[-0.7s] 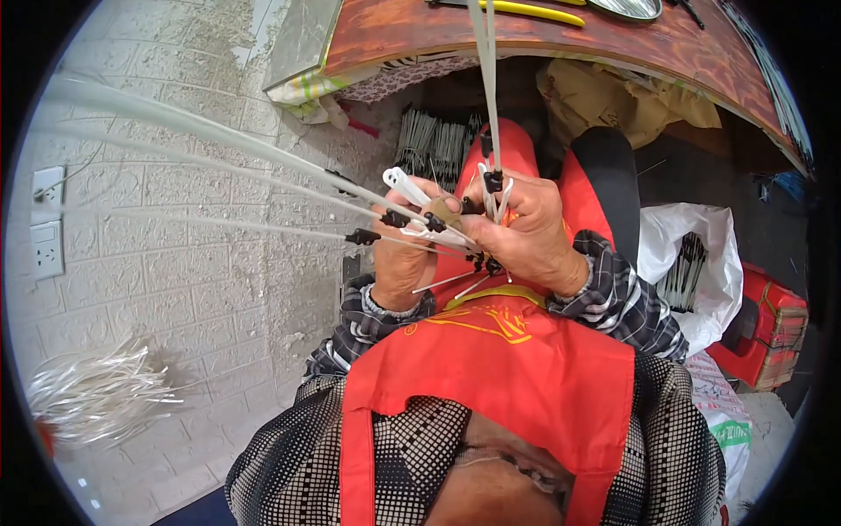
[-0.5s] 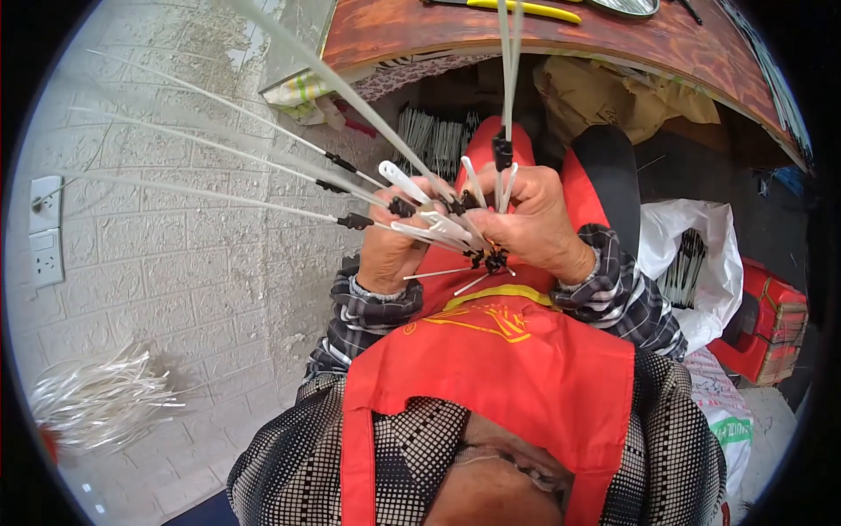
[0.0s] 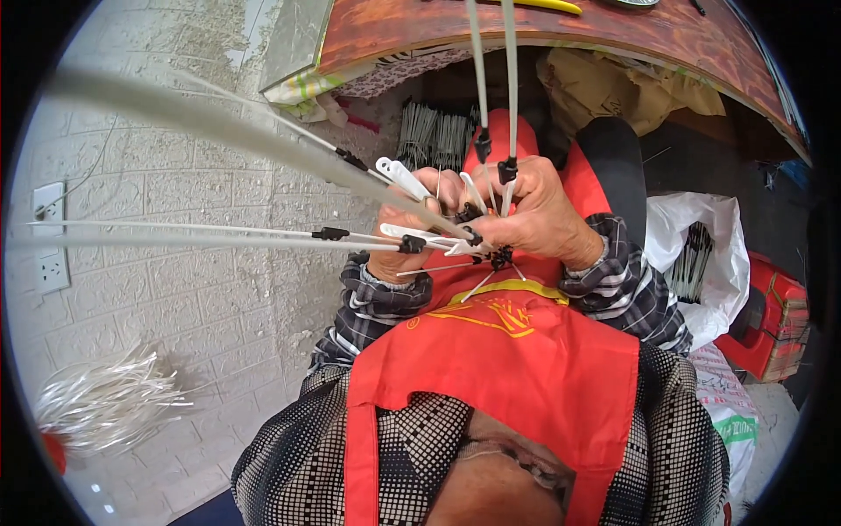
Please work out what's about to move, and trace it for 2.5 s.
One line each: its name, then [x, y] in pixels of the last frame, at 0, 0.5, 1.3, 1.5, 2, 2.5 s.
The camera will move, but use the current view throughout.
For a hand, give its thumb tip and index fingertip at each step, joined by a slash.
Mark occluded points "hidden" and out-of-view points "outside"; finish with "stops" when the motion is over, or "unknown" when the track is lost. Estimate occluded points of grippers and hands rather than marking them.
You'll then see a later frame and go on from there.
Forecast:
umbrella frame with white ribs and black joints: [476, 226] [467, 215] [482, 190] [482, 179] [490, 169] [493, 164]
left hand: [436, 206]/[444, 200] [435, 184]/[440, 174] [454, 152]/[458, 132] [411, 121]/[419, 99] outside outside
right hand: [472, 229]/[471, 217] [466, 205]/[466, 189] [475, 179]/[464, 164] [478, 174]/[467, 163] [492, 157]/[486, 152] [489, 176]/[481, 166]

